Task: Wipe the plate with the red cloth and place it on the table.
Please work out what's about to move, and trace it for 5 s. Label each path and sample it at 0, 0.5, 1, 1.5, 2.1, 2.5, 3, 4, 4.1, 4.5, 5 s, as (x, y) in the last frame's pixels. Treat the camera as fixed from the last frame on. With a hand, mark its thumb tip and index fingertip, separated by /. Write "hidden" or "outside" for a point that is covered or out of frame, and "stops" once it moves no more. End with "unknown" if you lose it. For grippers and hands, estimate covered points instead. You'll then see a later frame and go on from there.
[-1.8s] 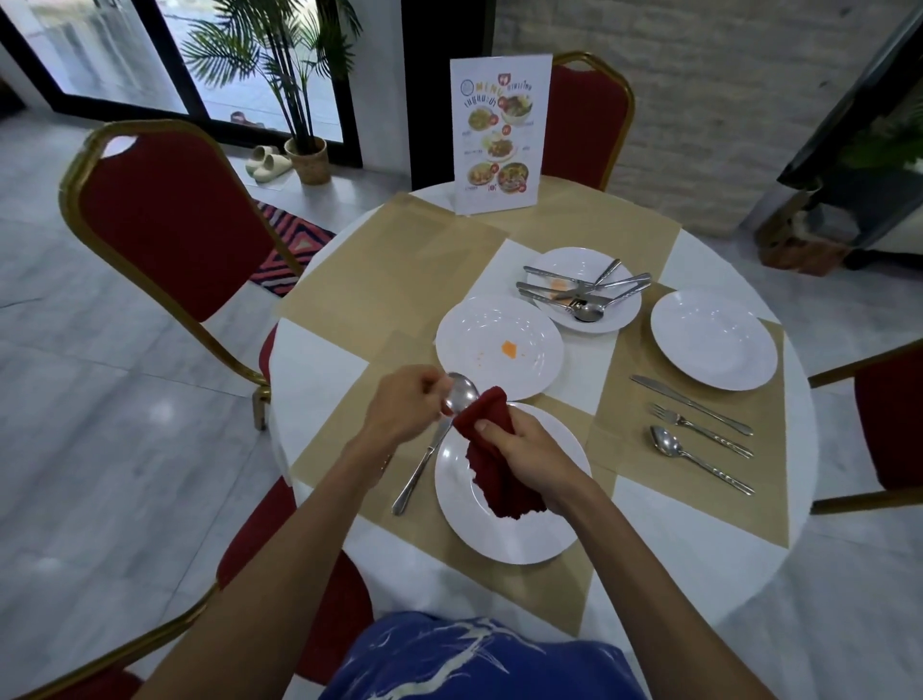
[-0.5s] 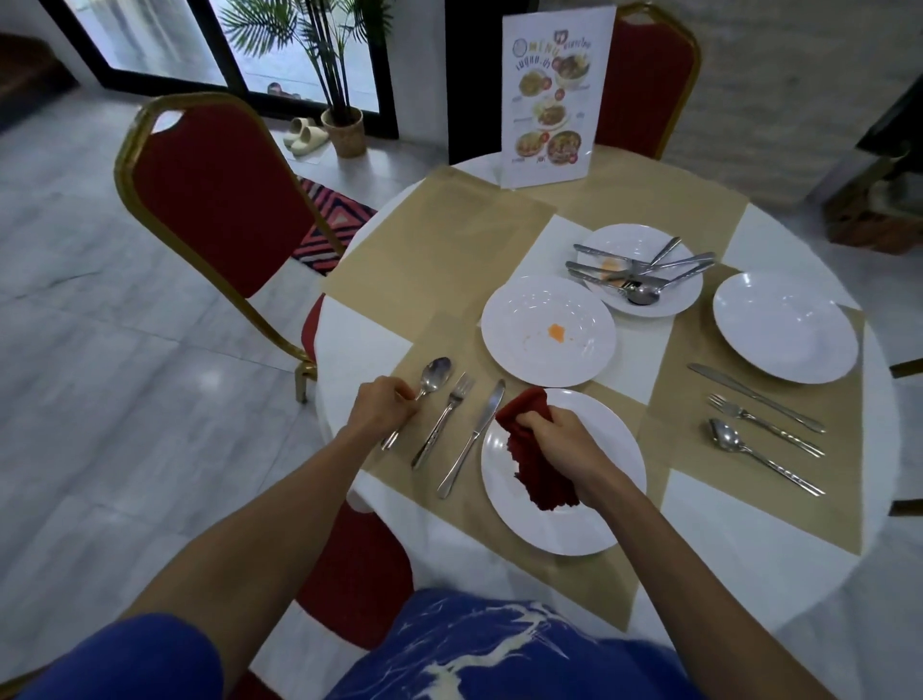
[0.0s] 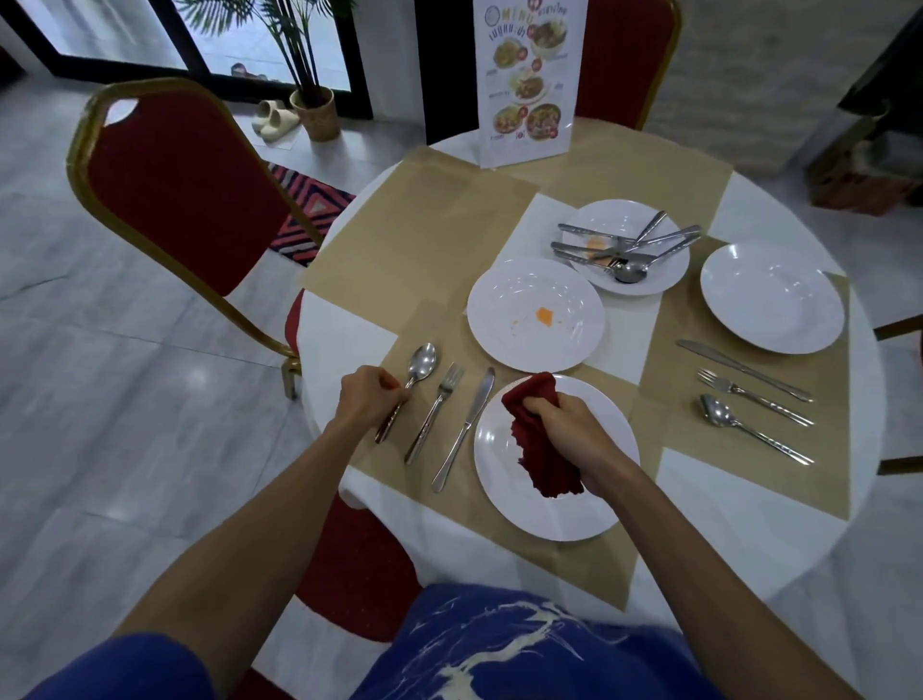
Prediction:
red cloth: (538, 439) (616, 424) (676, 326) (548, 368) (600, 341) (589, 372) (584, 322) (587, 320) (586, 319) (603, 357) (654, 268)
white plate: (535, 315) (542, 309) (531, 292) (542, 339) (599, 366) (586, 380) (622, 392) (613, 432) (590, 425) (590, 281) (609, 344)
left hand: (407, 392)/(397, 391) (495, 317)/(473, 328) (453, 288)/(459, 287) (445, 306)/(467, 310) (510, 313)/(537, 328) (498, 325)/(521, 332) (523, 312)/(547, 340) (574, 306)/(592, 326) (582, 296)/(584, 324) (523, 267)/(545, 257) (584, 227)/(580, 271)
right hand: (527, 405)/(515, 425) (625, 375)/(613, 386) (691, 283)/(669, 297) (551, 395)/(528, 386) (608, 354)/(607, 327) (618, 385)/(590, 363) (604, 353)/(575, 331) (582, 347)/(594, 287) (576, 340)/(587, 298) (603, 332)/(601, 347) (637, 271)/(654, 256)

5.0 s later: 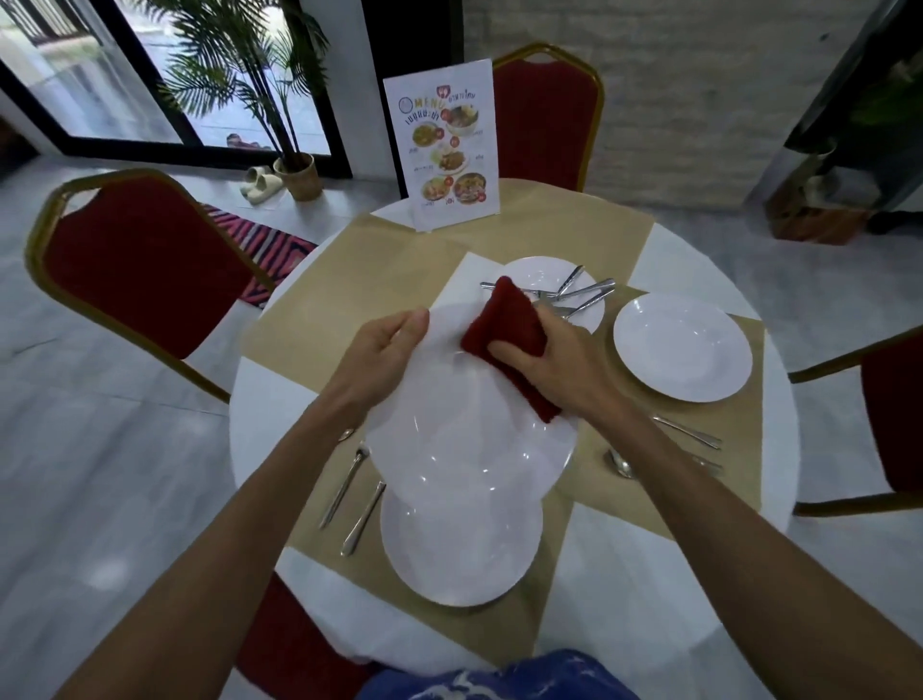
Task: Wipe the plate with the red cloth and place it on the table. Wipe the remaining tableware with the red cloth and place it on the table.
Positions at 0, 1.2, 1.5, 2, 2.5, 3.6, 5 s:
red cloth: (511, 339) (375, 312) (369, 320) (390, 320) (474, 335) (591, 368) (558, 350)
white plate: (470, 413) (335, 323) (328, 331) (324, 326) (318, 320) stops
silver spoon: (517, 320) (517, 320) (517, 320) (517, 320) (517, 320) (519, 321) (521, 364)
left hand: (424, 310)/(432, 348) (271, 341)/(279, 346) (261, 345)/(271, 351) (258, 346)/(265, 362) (424, 320)/(429, 318) (513, 323)/(505, 331) (509, 372)/(507, 396)
right hand: (490, 344)/(515, 327) (369, 304)/(376, 303) (362, 314)/(373, 313) (390, 295)/(415, 306) (480, 311)/(492, 322) (601, 340)/(578, 353) (558, 327)/(552, 329)

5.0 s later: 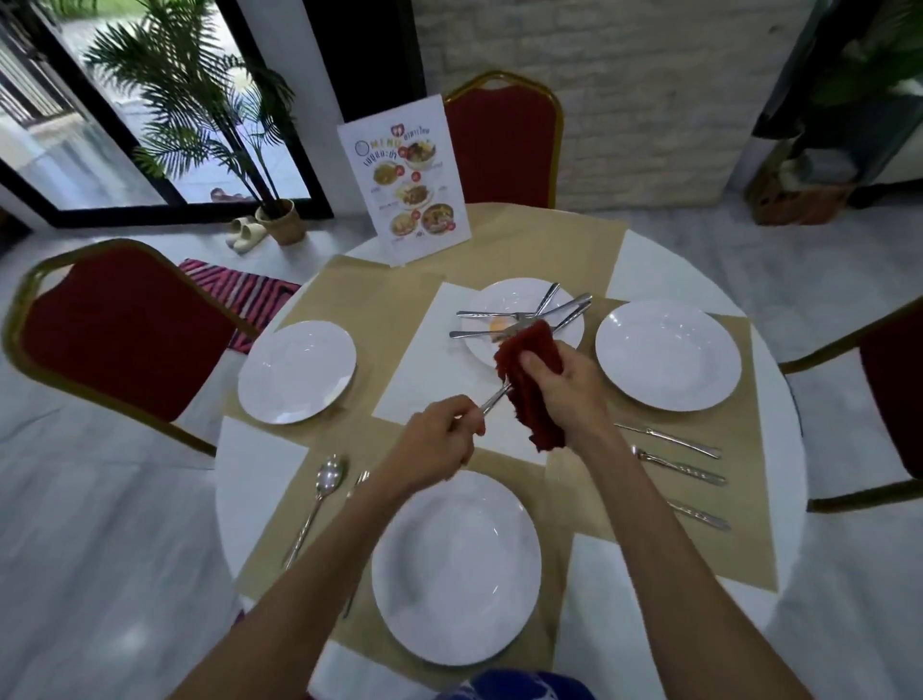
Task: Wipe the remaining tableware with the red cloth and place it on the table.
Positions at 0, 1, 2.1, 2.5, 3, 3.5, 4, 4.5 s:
red cloth: (529, 381) (485, 464) (444, 448) (444, 377) (416, 326) (396, 298) (403, 306) (404, 311)
silver spoon: (493, 400) (459, 408) (415, 386) (367, 348) (365, 331) (359, 278) (367, 284) (373, 284)
left hand: (480, 411)/(480, 436) (446, 387)/(452, 408) (411, 387)/(425, 405) (359, 342)/(366, 352) (355, 322)/(360, 334) (358, 281)/(353, 268) (371, 280)/(348, 273) (373, 279)/(348, 270)
right hand: (526, 357)/(521, 360) (476, 418)/(462, 423) (433, 413)/(425, 413) (445, 333)/(421, 350) (392, 317)/(397, 322) (375, 276)/(381, 292) (389, 282)/(398, 292) (406, 286)/(405, 294)

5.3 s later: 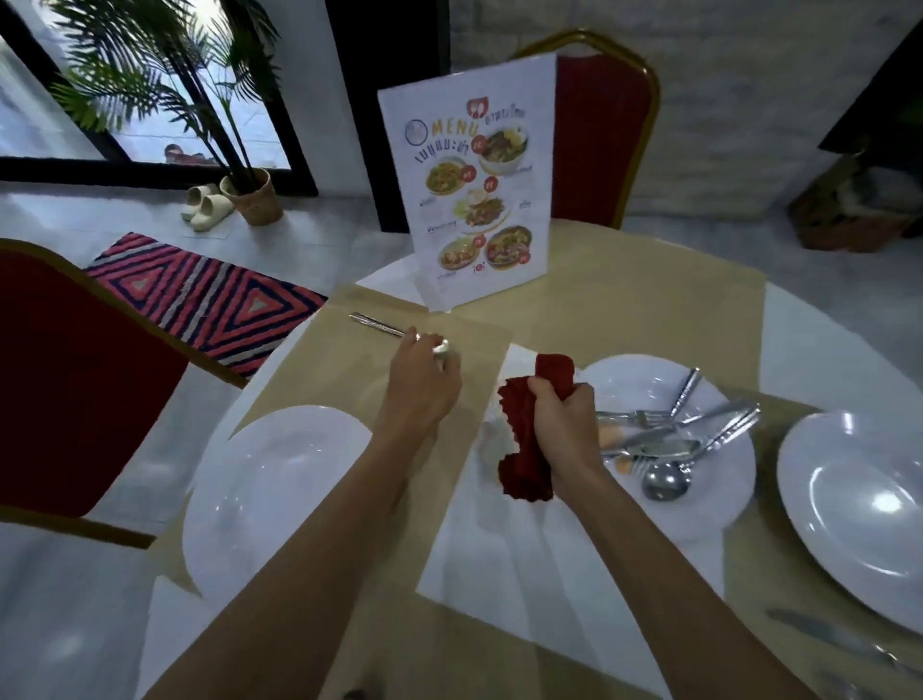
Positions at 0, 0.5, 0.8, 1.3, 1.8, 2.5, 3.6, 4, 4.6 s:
red cloth: (526, 430) (725, 570) (839, 643) (748, 647) (815, 656) (809, 657) (861, 623) outside outside
silver table knife: (635, 450) (631, 454) (642, 469) (783, 691) outside outside outside outside outside
left hand: (449, 352)/(446, 349) (590, 448)/(586, 445) (610, 481)/(592, 488) outside outside outside outside outside outside
right hand: (528, 377)/(535, 392) (798, 510)/(704, 514) (908, 580)/(822, 589) (766, 607)/(725, 610) (838, 579)/(825, 597) (851, 590)/(804, 588) outside/(874, 581) outside outside

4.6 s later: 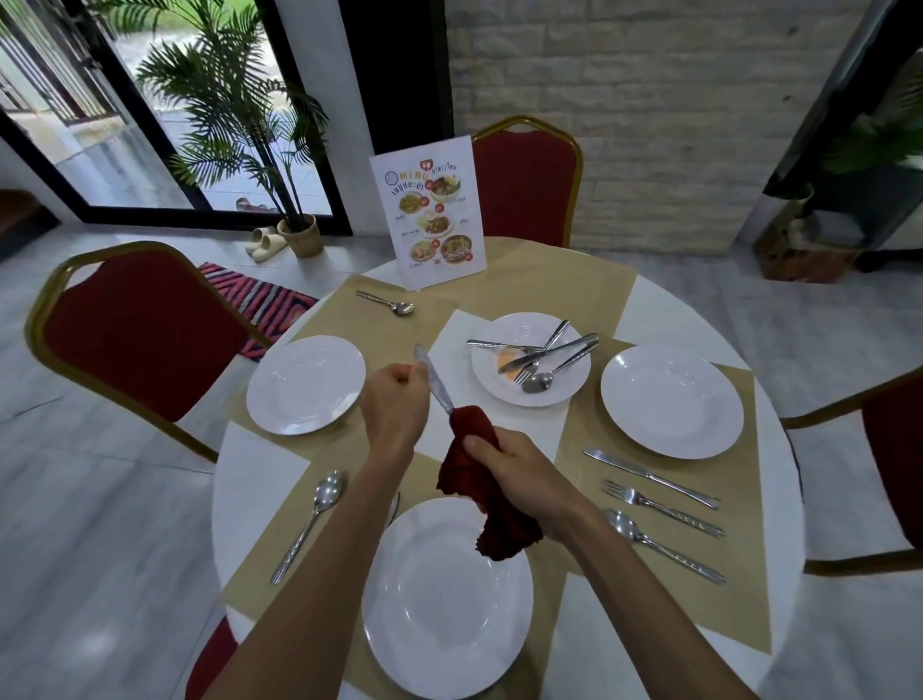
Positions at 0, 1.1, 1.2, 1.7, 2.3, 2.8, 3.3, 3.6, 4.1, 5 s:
red cloth: (483, 482) (467, 488) (472, 499) (480, 356) (402, 339) (397, 356) (411, 347) (419, 337) (490, 360) (519, 405)
silver table knife: (451, 410) (421, 379) (399, 368) (411, 360) (358, 314) (358, 336) stops
silver fork: (502, 345) (502, 345) (502, 345) (502, 345) (502, 345) (502, 345) (502, 345) (502, 345) (502, 345) (516, 398)
left hand: (418, 366)/(429, 389) (430, 380)/(447, 388) (403, 365)/(424, 371) (400, 357)/(406, 361) (356, 311)/(348, 303) (369, 330)/(346, 336) (373, 340)/(346, 346) (374, 334)/(341, 324) (461, 333)/(462, 332) (505, 414)/(511, 421)
right hand: (468, 436)/(464, 461) (457, 441)/(450, 463) (459, 448)/(455, 470) (482, 311)/(457, 336) (390, 320)/(390, 320) (389, 338)/(396, 342) (404, 339)/(410, 340) (414, 322)/(415, 323) (499, 324)/(496, 332) (539, 380)/(518, 384)

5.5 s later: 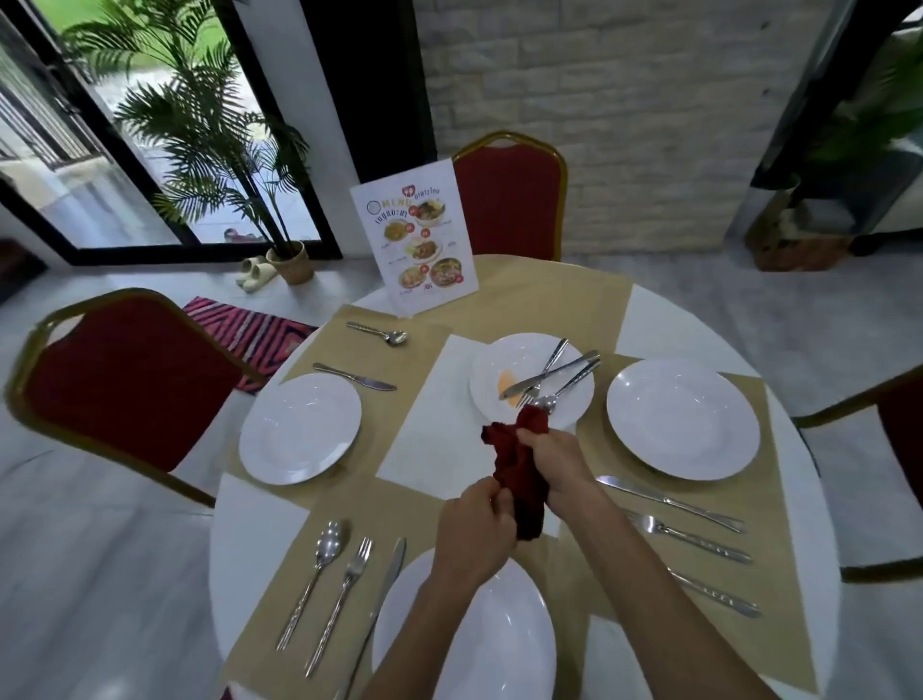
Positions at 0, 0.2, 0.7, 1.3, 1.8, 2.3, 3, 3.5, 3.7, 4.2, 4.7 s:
red cloth: (518, 469) (501, 461) (495, 480) (521, 496) (495, 557) (475, 537) (467, 425) (427, 395) (409, 377) (398, 372) (415, 365)
silver fork: (511, 476) (494, 479) (495, 481) (522, 513) (463, 486) (447, 465) (425, 413) (364, 368) (359, 345) stops
left hand: (503, 490)/(509, 509) (491, 491)/(499, 513) (486, 489)/(498, 512) (486, 490)/(487, 538) (439, 444)/(455, 466) (431, 438)/(440, 460) (421, 412)/(428, 439) (366, 361)/(364, 362) (359, 344)/(350, 335) (376, 345)/(354, 347) (376, 348)/(346, 340)
right hand: (519, 438)/(508, 439) (512, 444)/(500, 444) (517, 443)/(492, 457) (528, 453)/(509, 462) (476, 497)/(471, 499) (453, 488)/(447, 494) (486, 376)/(458, 396) (412, 371)/(409, 377) (400, 350)/(400, 356) (394, 346)/(399, 349) (409, 337)/(418, 343)

